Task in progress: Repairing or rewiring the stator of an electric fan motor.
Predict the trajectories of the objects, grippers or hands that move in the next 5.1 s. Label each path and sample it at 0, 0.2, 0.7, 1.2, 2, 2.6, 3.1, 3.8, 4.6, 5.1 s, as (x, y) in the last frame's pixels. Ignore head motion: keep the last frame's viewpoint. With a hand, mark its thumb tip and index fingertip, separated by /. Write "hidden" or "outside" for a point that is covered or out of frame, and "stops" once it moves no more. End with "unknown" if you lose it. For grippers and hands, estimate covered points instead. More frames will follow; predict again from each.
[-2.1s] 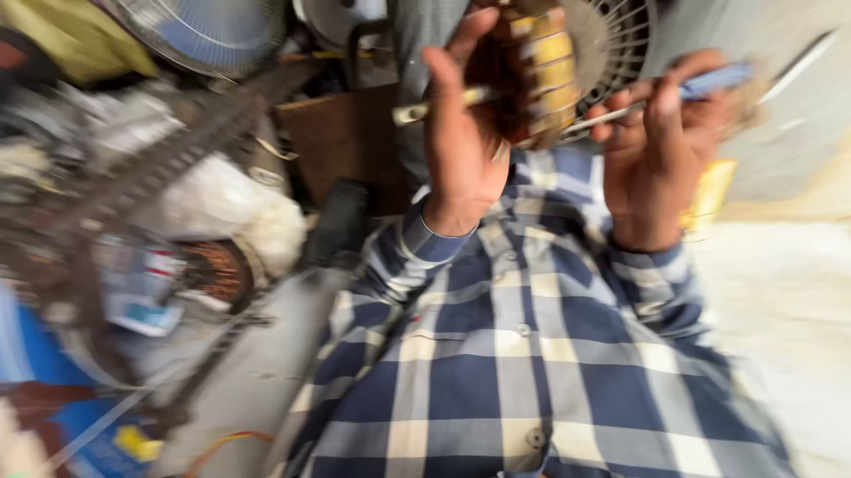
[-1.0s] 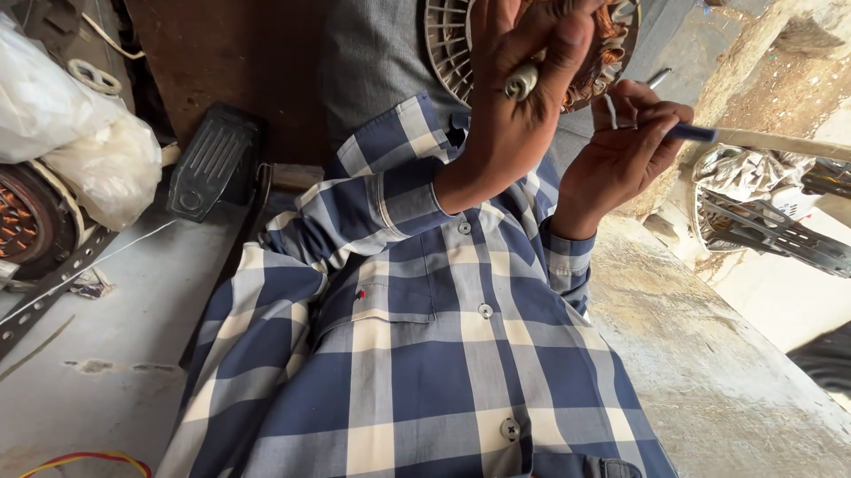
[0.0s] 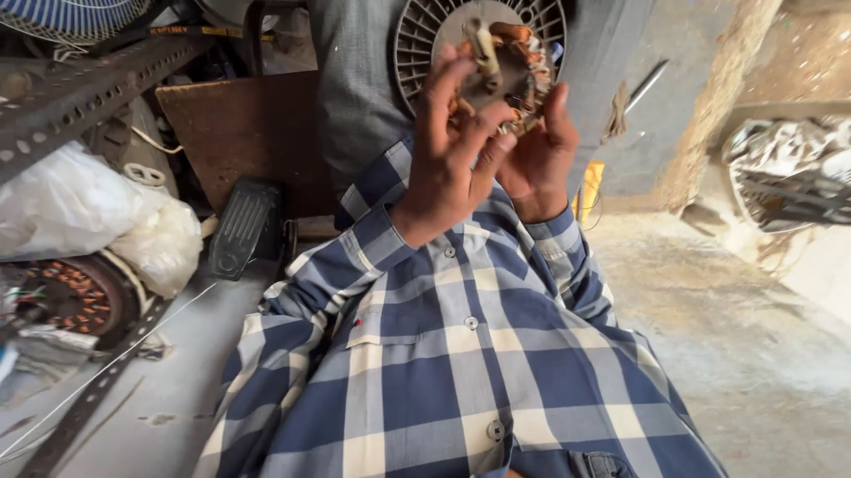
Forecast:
copper-wound fan stator with shaft: (505, 80) (509, 79) (496, 88) (502, 92) (453, 94) (445, 106) (457, 119) (470, 104) (492, 73) (486, 77)
blue-handled screwdriver: (556, 56) (572, 58) (553, 62) (554, 63) (596, 133) (630, 175) (619, 171) (619, 184) (557, 113) (542, 88)
left hand: (512, 134)/(509, 112) (501, 125)/(510, 108) (500, 105)/(499, 105) (472, 95)/(473, 96) (384, 31)/(460, 24) (408, 44)/(441, 36) (406, 37)/(465, 47) (401, 27)/(485, 20) (519, 116)/(519, 19) (483, 111)/(488, 97)
right hand: (569, 89)/(519, 66) (568, 94)/(530, 50) (554, 99)/(510, 63) (562, 98)/(508, 68) (617, 159)/(584, 130) (632, 185)/(622, 166) (633, 181)/(619, 160) (596, 177)/(601, 170) (540, 115)/(546, 106) (529, 91)/(534, 81)

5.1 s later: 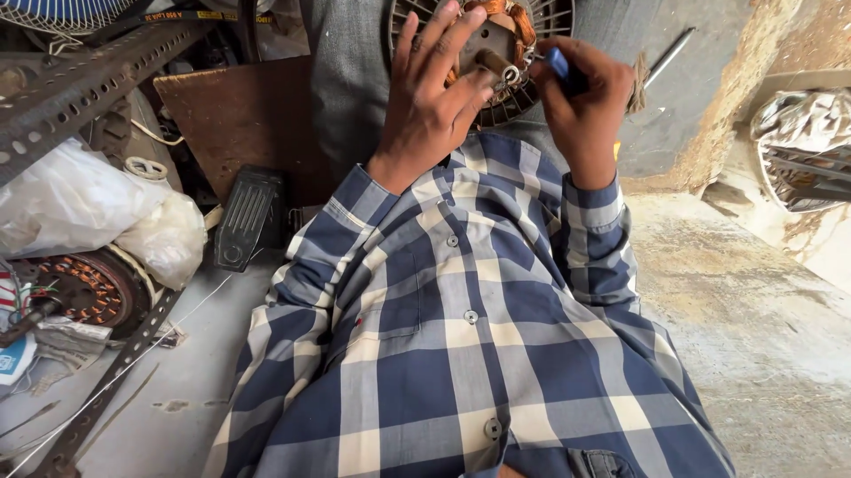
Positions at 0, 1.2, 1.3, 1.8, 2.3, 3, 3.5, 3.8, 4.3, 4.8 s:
copper-wound fan stator with shaft: (489, 50) (493, 123) (487, 127) (462, 120) (485, 74) (481, 70) (483, 76) (490, 74) (492, 68) (493, 68)
blue-handled screwdriver: (551, 60) (641, 220) (611, 233) (565, 216) (637, 113) (610, 141) (578, 141) (577, 136) (564, 136) (601, 127)
left hand: (487, 88)/(491, 72) (445, 59)/(516, 47) (439, 62)/(510, 59) (437, 61)/(479, 54) (516, 104)/(561, 26) (478, 117)/(462, 59) (488, 120)/(485, 103) (493, 122)/(497, 83) (499, 122)/(509, 72) (512, 118)/(517, 73)
right hand: (536, 64)/(542, 52) (654, 231)/(634, 196) (629, 251)/(609, 216) (551, 237)/(552, 207) (646, 129)/(634, 111) (629, 146)/(615, 133) (579, 148)/(577, 135) (573, 134)/(578, 124) (557, 124)/(569, 123) (614, 126)/(609, 123)

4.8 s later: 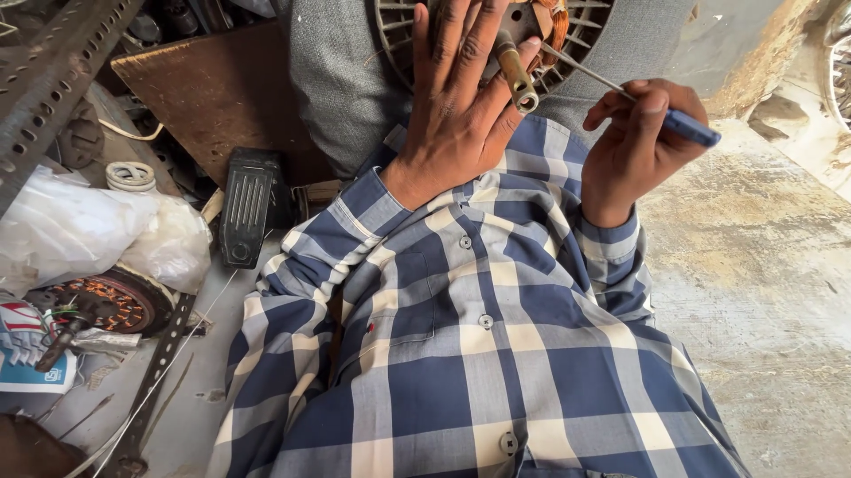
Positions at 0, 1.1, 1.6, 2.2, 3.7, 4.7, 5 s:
copper-wound fan stator with shaft: (508, 32) (491, 23) (507, 24) (502, 33) (487, 67) (507, 53) (501, 46)
blue-handled screwdriver: (641, 104) (681, 77) (745, 117) (625, 100) (594, 105) (652, 74) (616, 45)
left hand: (531, 96)/(539, 40) (516, 44)/(522, 38) (521, 57)/(527, 53) (529, 46)/(523, 35) (492, 98)/(507, 38) (453, 77)/(469, 28) (467, 91)/(472, 57)
right hand: (659, 105)/(651, 96) (725, 78)/(687, 74) (727, 111)/(713, 91) (571, 85)/(585, 108) (541, 101)/(559, 121) (662, 63)/(633, 23) (593, 47)/(583, 37)

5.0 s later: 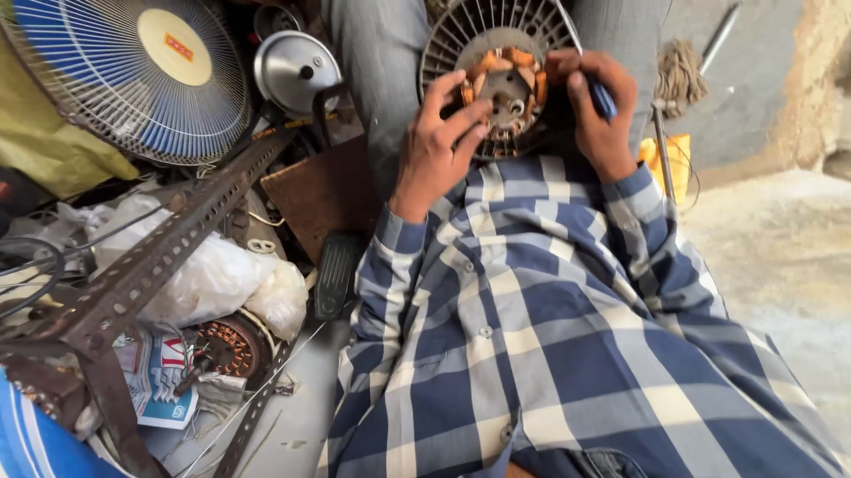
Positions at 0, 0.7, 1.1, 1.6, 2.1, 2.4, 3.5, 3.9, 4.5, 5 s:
blue-handled screwdriver: (588, 69) (572, 74) (576, 77) (580, 81) (580, 79) (579, 87) stops
left hand: (488, 128)/(487, 106) (477, 121)/(486, 112) (464, 109)/(466, 110) (481, 120)/(477, 117) (477, 124)/(477, 121) (447, 114)/(450, 113) (477, 112)/(472, 113) (483, 131)/(489, 124) (485, 118)/(491, 111) (477, 113)/(468, 112)
right hand: (570, 74)/(562, 72) (554, 80)/(552, 79) (554, 84)/(554, 80) (556, 87)/(556, 82) (548, 92)/(553, 80) (547, 94)/(555, 85) stops

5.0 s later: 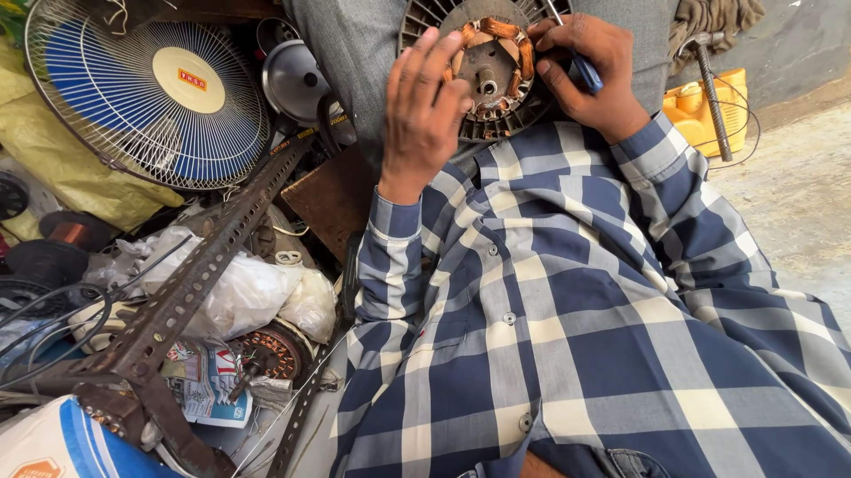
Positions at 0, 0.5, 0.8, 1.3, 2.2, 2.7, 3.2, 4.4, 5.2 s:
copper-wound fan stator with shaft: (488, 69) (489, 68) (489, 68) (485, 85) (469, 66) (474, 32) (489, 42) (487, 82) (480, 87)
blue-handled screwdriver: (572, 48) (574, 47) (578, 46) (603, 27) outside hidden hidden hidden hidden
left hand: (469, 89)/(460, 90) (476, 97)/(483, 93) (462, 84)/(462, 71) (496, 101)/(490, 74) (478, 105)/(424, 44) (481, 68)/(461, 59) (498, 75)/(500, 71) (481, 40)/(476, 21) (475, 61)/(479, 13)
right hand: (538, 61)/(545, 49) (537, 62)/(545, 50) (539, 61)/(548, 46) (625, 39)/(577, 9) outside unknown

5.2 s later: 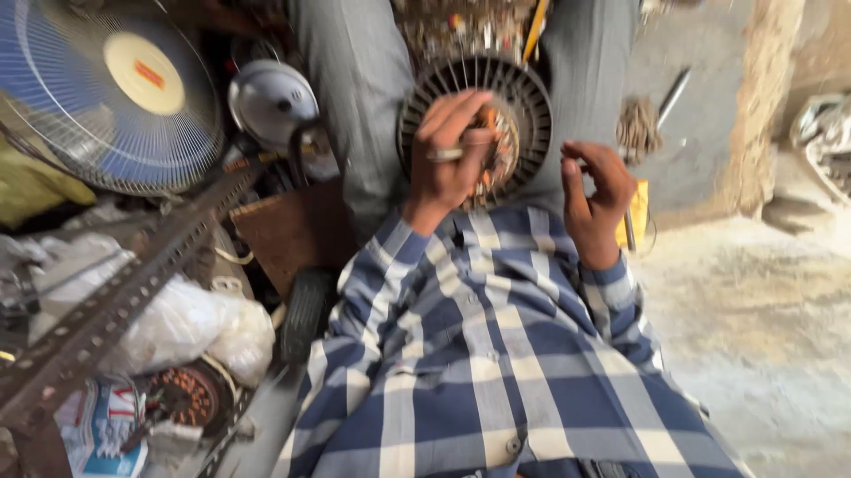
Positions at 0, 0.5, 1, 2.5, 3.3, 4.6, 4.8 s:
copper-wound fan stator with shaft: (479, 151) (459, 127) (429, 121) (475, 131) (480, 115) stops
yellow-handled metal snips: hidden hidden hidden outside (630, 120) (587, 190) (587, 188)
left hand: (483, 129)/(486, 90) (422, 82)/(500, 95) (405, 73)/(482, 101) (527, 145)/(503, 109) (525, 132)/(510, 86) (509, 152)/(503, 79) (502, 152)/(499, 73)
right hand: (567, 151)/(567, 141) outside unknown

